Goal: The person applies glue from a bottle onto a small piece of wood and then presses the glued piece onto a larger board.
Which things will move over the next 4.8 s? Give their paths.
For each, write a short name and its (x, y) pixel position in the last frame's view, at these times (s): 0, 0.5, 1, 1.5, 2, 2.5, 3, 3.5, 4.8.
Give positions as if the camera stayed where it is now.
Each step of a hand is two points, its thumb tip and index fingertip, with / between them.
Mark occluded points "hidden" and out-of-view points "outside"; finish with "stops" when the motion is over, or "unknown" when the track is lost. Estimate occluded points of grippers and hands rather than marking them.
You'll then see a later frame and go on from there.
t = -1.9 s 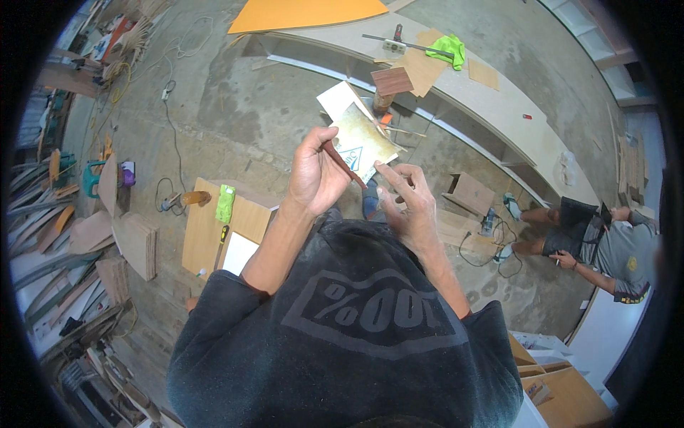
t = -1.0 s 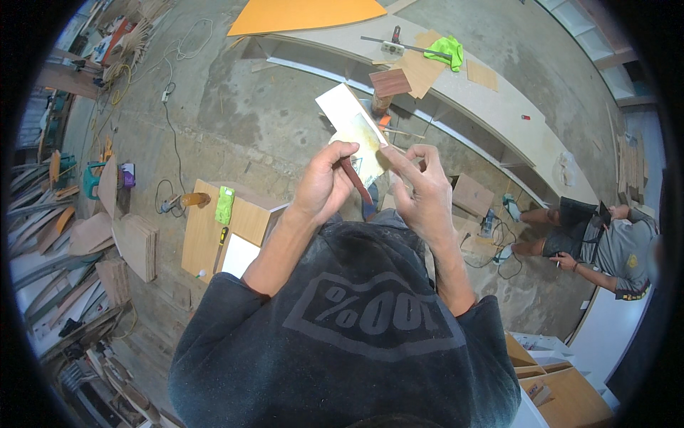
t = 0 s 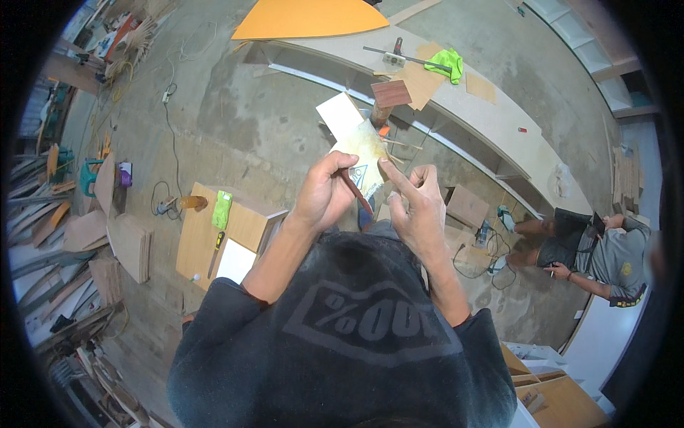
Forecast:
glue-stained yellowish sheet: (363, 155) (372, 157) (371, 157) (368, 150) (366, 156) (363, 165) (360, 172) (356, 174) (305, 203)
dark reddish-brown wood piece: (356, 192) (361, 187) (361, 185) (358, 178) (359, 184) (353, 190) (346, 196) (331, 204) (305, 221)
left hand: (351, 157)/(370, 140) (353, 150)/(369, 140) (353, 148)/(373, 135) (347, 141)/(369, 128) (359, 150)/(369, 144) (354, 153)/(365, 154) (361, 173)/(365, 169) (352, 179)/(360, 172) (302, 201)/(306, 201)
right hand: (399, 199)/(387, 164) (393, 204)/(375, 176) (404, 200)/(396, 165) (396, 206)/(383, 176) (398, 186)/(385, 154) (395, 187)/(370, 164) (399, 181)/(372, 156) (403, 177)/(373, 147) (370, 172)/(378, 156)

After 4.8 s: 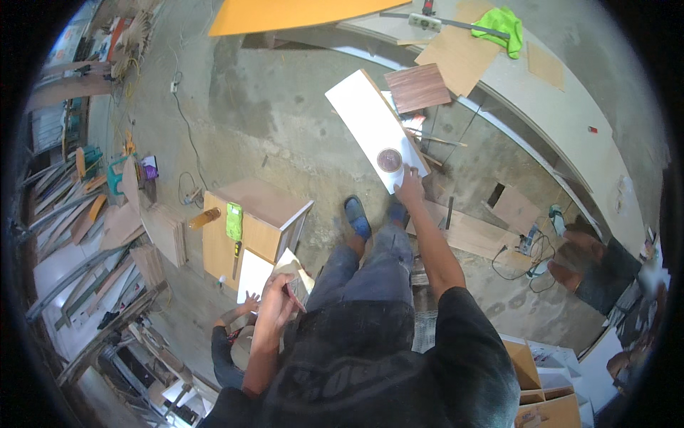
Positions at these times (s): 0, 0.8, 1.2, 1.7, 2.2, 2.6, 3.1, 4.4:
glue-stained yellowish sheet: (294, 274) (267, 247) (225, 221) (150, 197) (137, 146) (111, 106) (100, 82) (85, 103)
dark reddish-brown wood piece: (294, 297) (278, 272) (236, 238) (154, 210) (140, 159) (112, 112) (98, 88) (85, 102)
small round glue container: (390, 160) (406, 184) (424, 187) (300, 151) (224, 90) (201, 57) (141, 47) (78, 85)
left hand: (288, 276)/(297, 265) (264, 254)/(272, 239) (221, 221)/(229, 209) (143, 198)/(148, 187) (132, 148)/(139, 139) (107, 108)/(113, 99) (95, 83)/(101, 76) (85, 103)/(85, 102)
right hand: (395, 185)/(406, 163) (403, 195)/(424, 166) (413, 188)/(434, 169) (287, 156)/(312, 126) (216, 98)/(235, 77) (196, 59)/(209, 46) (138, 54)/(146, 38) (76, 82)/(81, 85)

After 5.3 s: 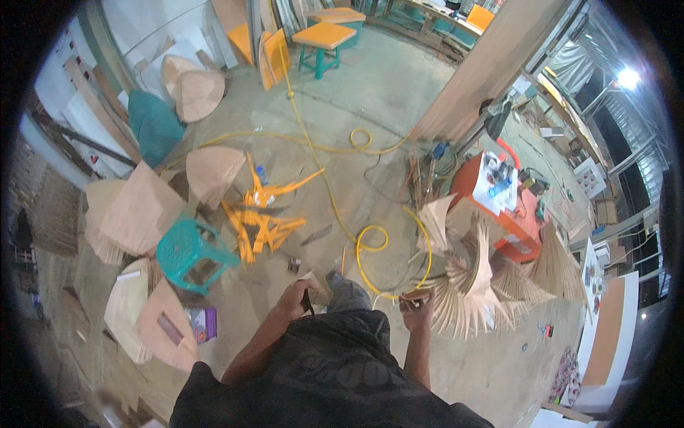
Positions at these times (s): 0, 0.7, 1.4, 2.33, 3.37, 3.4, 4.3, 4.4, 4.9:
glue-stained yellowish sheet: (317, 288) (368, 112) (375, 64) (412, 34) (440, 23) (443, 23) (461, 20) (461, 21) (467, 25)
dark reddish-brown wood piece: (308, 303) (363, 118) (372, 67) (408, 33) (438, 22) (441, 22) (458, 20) (459, 21) (465, 24)
small round glue container: (415, 297) (408, 171) hidden hidden (453, 58) (455, 56) (463, 53) (464, 54) (475, 52)
left hand: (316, 285)/(321, 284) (371, 109)/(372, 111) (374, 61)/(376, 63) (412, 31)/(414, 34) (440, 21)/(440, 22) (442, 21)/(442, 22) (462, 19)/(461, 21) (462, 21)/(461, 22) (467, 24)/(466, 25)
right hand: (436, 291)/(415, 290) (402, 163)/(406, 173) (406, 136)/(406, 144) (426, 89)/(425, 95) (452, 54)/(452, 60) (454, 52)/(455, 58) (462, 51)/(462, 55) (462, 51)/(463, 55) (474, 50)/(475, 53)

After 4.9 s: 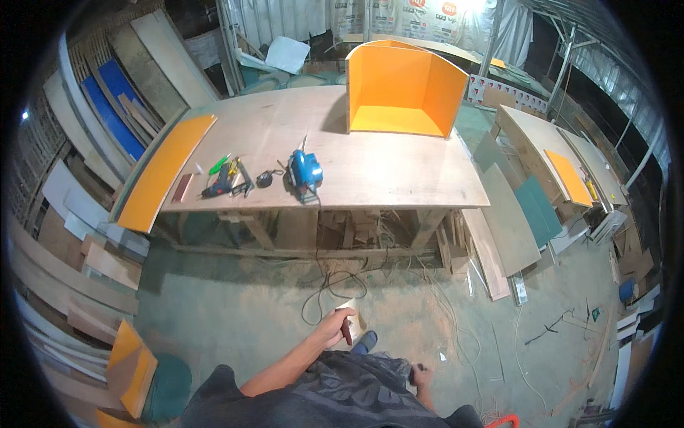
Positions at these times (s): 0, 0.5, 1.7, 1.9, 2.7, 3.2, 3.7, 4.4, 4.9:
glue-stained yellowish sheet: (354, 319) (407, 238) (438, 165) (439, 164) (437, 175) (435, 181) (437, 180) (424, 176) (397, 184)
dark reddish-brown wood piece: (346, 331) (400, 250) (432, 172) (432, 171) (430, 181) (427, 179) (429, 179) (417, 179) (387, 188)
small round glue container: (416, 373) (428, 317) hidden hidden hidden (433, 282) (430, 284) (459, 263) (433, 195)
left hand: (353, 310)/(352, 313) (406, 230)/(405, 234) (441, 161)/(440, 165) (441, 161)/(438, 165) (438, 171)/(437, 176) (436, 171)/(439, 178) (437, 172)/(441, 179) (422, 170)/(421, 172) (395, 176)/(394, 179)
right hand: (412, 363)/(416, 368) (426, 306)/(434, 312) (445, 268)/(446, 278) (446, 264)/(445, 275) (435, 272)/(434, 284) (437, 269)/(434, 280) (432, 272)/(431, 284) (471, 258)/(463, 260) (448, 191)/(432, 190)

